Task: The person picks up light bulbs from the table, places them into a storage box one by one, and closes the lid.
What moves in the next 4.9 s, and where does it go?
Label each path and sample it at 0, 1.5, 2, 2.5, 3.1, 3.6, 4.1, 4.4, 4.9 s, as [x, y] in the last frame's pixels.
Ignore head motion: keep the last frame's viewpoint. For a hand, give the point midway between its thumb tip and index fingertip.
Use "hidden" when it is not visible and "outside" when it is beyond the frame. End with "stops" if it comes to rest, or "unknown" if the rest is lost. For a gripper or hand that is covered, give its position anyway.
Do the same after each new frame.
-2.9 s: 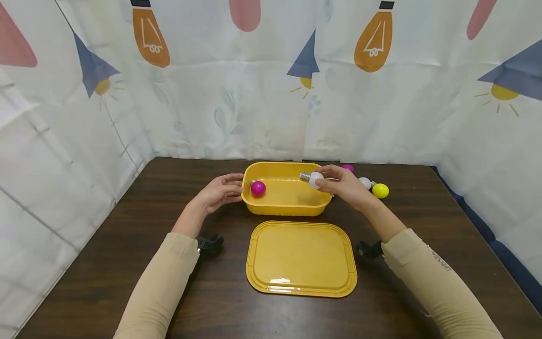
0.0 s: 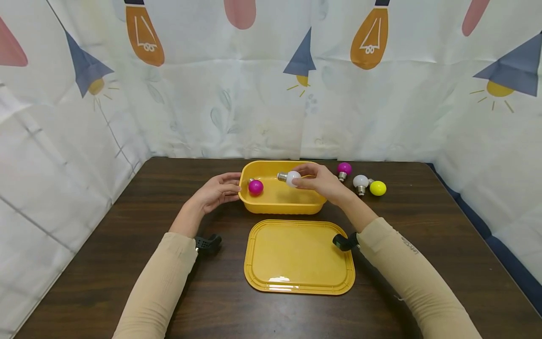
white light bulb: [291, 179] [281, 182] [277, 185] [274, 187] [270, 189] [267, 192] [265, 193] stops
right hand: [285, 178] [273, 182] [268, 184] [265, 186] [261, 189] [258, 191] [256, 192] stops

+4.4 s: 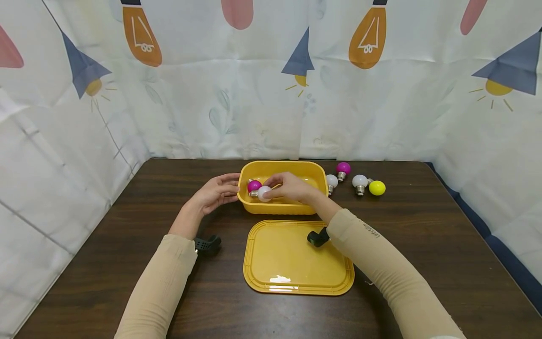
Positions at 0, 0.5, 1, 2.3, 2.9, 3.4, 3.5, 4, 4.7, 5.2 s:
right hand: [254, 193] [253, 195] [252, 197] [260, 189] [266, 184] [274, 181] [276, 180] [286, 176] [298, 172] [309, 173]

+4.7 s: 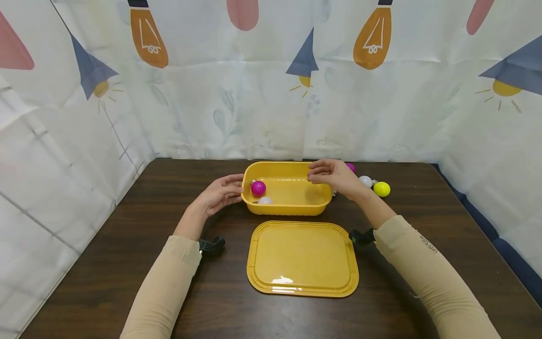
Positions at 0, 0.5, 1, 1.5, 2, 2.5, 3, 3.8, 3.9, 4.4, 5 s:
right hand: [302, 173] [313, 174] [325, 175] [337, 175] [350, 177] [360, 177] [368, 179] [378, 180] stops

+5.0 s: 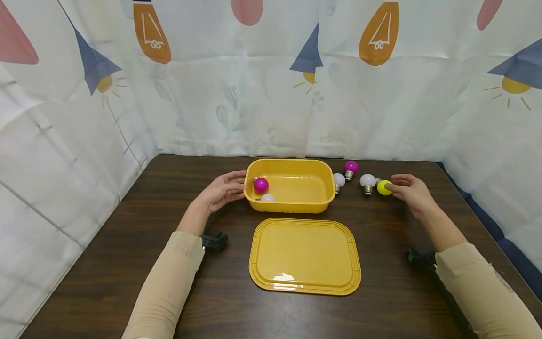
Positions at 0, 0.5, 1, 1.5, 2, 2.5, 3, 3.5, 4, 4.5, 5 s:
yellow light bulb: [384, 187] [384, 187] [384, 187] [385, 187] [386, 184] [388, 182] [388, 180] [386, 177] [383, 175] [377, 175] [372, 175]
right hand: [384, 180] [380, 181] [379, 182] [380, 181] [382, 179] [385, 176] [386, 173] [383, 170] [379, 168] [373, 168] [368, 169]

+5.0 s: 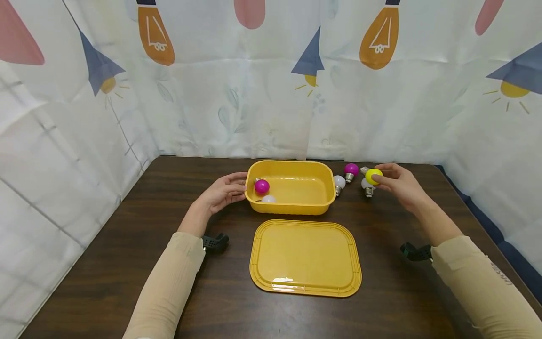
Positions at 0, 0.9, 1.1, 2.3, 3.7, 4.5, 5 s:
yellow light bulb: [373, 176] [359, 174] [356, 174] [340, 172] [325, 170] [314, 172] [307, 172]
right hand: [369, 171] [355, 169] [351, 169] [335, 168] [319, 166] [308, 169] [301, 169]

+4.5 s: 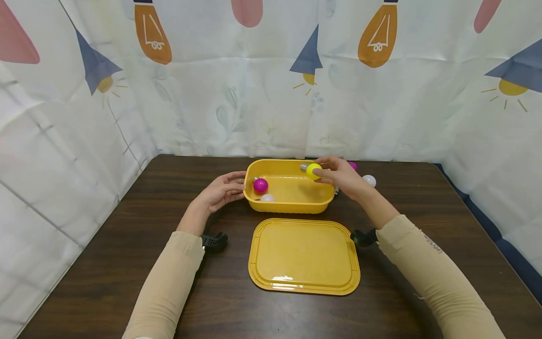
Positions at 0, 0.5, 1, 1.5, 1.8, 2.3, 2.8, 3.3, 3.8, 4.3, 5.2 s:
yellow light bulb: [313, 171] [306, 171] [301, 173] [296, 173] [293, 174] [288, 175] [284, 176] [282, 177] [277, 177] [273, 177] [273, 181]
right hand: [307, 168] [300, 168] [294, 169] [290, 170] [285, 170] [281, 172] [277, 173] [273, 174] [268, 175] [263, 176] [263, 180]

